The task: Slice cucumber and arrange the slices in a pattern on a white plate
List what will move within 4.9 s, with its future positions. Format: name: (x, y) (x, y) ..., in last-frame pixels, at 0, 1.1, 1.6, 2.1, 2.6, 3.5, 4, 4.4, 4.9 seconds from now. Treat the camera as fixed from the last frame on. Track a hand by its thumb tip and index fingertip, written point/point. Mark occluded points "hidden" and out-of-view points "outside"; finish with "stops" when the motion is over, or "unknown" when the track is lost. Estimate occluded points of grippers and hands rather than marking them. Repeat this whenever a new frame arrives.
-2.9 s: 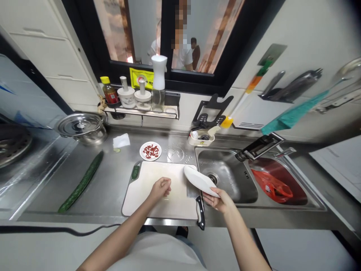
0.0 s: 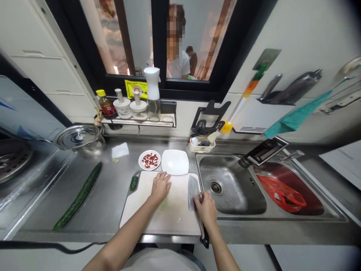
black-handled cleaver: (195, 197) (195, 201) (196, 200) (191, 199) (185, 196) (163, 198) (162, 199) stops
short cucumber piece: (134, 183) (134, 182) (151, 193) (153, 196) (153, 195) (156, 201) stops
left hand: (170, 182)/(171, 176) (136, 184)/(132, 179) (150, 196)/(151, 189) (153, 200)/(154, 192) (155, 198)/(156, 192) (157, 205)/(160, 199) stops
right hand: (197, 196)/(200, 194) (198, 202)/(201, 202) (197, 202)/(201, 203) unknown

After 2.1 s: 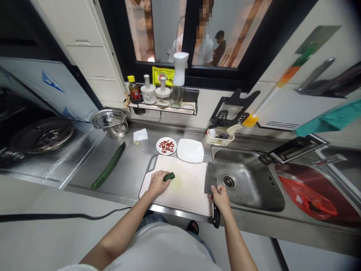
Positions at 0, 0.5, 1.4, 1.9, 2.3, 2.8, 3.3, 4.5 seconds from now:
black-handled cleaver: (205, 184) (200, 181) (178, 179) (178, 180) (178, 183) (178, 182) (176, 178) (175, 178)
left hand: (169, 180)/(170, 174) (171, 178)/(171, 174) (172, 185)/(175, 180) stops

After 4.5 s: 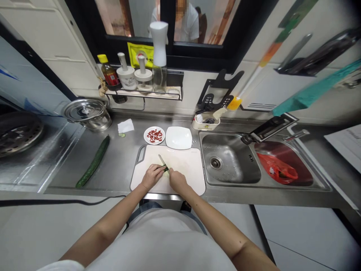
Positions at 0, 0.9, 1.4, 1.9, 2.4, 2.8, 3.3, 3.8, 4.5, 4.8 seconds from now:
black-handled cleaver: (166, 166) (166, 166) (164, 163) (168, 170) (163, 160) (167, 167) (173, 174) stops
thin cucumber slice: hidden hidden hidden hidden hidden hidden hidden (172, 167) (169, 164) (165, 158)
left hand: (163, 172)/(166, 168) (163, 171)/(166, 167) (163, 172)/(166, 167) (163, 172)/(166, 167) (163, 172)/(166, 168) (163, 172)/(166, 167) (162, 171)/(166, 166) (155, 165)/(157, 161) (169, 165)/(167, 162) (163, 159)/(163, 158)
right hand: (172, 175)/(170, 172) (173, 176)/(170, 173) (170, 172)/(167, 170) (175, 181)/(172, 177) (168, 169)/(166, 168) (174, 177)/(170, 174) (180, 184)/(178, 182) (185, 176)/(180, 169) (182, 175)/(178, 169) (182, 176)/(177, 170)

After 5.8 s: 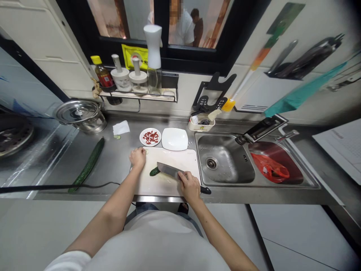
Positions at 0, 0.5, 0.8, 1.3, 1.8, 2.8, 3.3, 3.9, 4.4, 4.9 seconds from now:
black-handled cleaver: (173, 172) (177, 167) (171, 167) (167, 169) (165, 170) (167, 175) (163, 170) (163, 169) (161, 167) (161, 167)
left hand: (144, 151)/(144, 151) (147, 159)/(148, 159) (152, 168)/(154, 167) (157, 170)/(159, 167) (158, 172)/(161, 169) stops
right hand: (183, 179)/(179, 172) (181, 173)/(178, 173) (176, 174)/(174, 176) (172, 177)/(171, 178) (172, 179)/(170, 179) (175, 185)/(172, 184) (171, 180)/(168, 178) (170, 178)/(167, 177) (168, 176)/(166, 175) (168, 176)/(165, 175)

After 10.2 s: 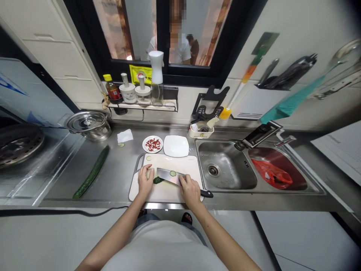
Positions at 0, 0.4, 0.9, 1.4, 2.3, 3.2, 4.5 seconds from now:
black-handled cleaver: (174, 178) (174, 180) (175, 180) (179, 179) (179, 175) (168, 175) (166, 177)
thin cucumber slice: (173, 173) (169, 173) (164, 166) (151, 159) stops
left hand: (153, 170)/(153, 165) (170, 174)/(169, 172) (164, 166)/(162, 166) (150, 160)/(149, 157) (149, 160)/(150, 158) (160, 178)/(162, 176) (161, 179)/(163, 176)
right hand: (183, 183)/(180, 178) (181, 181)/(178, 177) (184, 182)/(180, 178) (188, 184)/(185, 178) (187, 182)/(184, 180) (173, 184)/(173, 185) (174, 188)/(171, 188)

